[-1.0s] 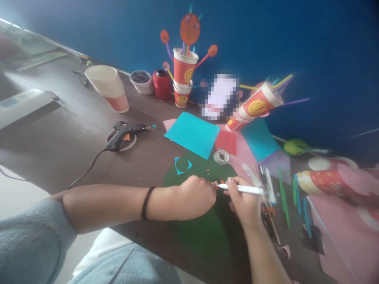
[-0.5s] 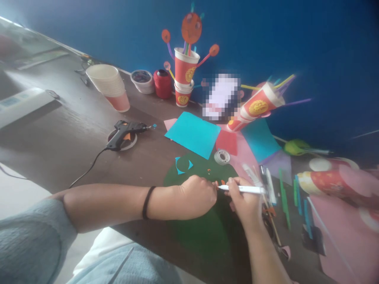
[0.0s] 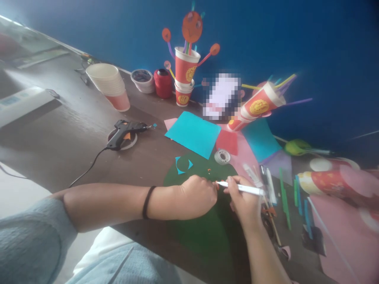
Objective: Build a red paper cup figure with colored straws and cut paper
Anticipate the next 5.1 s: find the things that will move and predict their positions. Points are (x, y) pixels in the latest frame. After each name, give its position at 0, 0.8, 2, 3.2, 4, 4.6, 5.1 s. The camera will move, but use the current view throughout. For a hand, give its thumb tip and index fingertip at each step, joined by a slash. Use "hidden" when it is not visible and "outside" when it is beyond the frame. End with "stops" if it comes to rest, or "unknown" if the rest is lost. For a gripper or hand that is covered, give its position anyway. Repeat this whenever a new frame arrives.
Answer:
white marker pen: (240, 188) (245, 190) (248, 191) (244, 189) stops
left hand: (208, 195)/(210, 192) (209, 194)/(211, 191) (209, 192)/(212, 188) (209, 202)/(221, 189) stops
right hand: (229, 178)/(227, 184) (232, 180)/(232, 179) (237, 179)/(234, 179) (233, 179)/(229, 186) stops

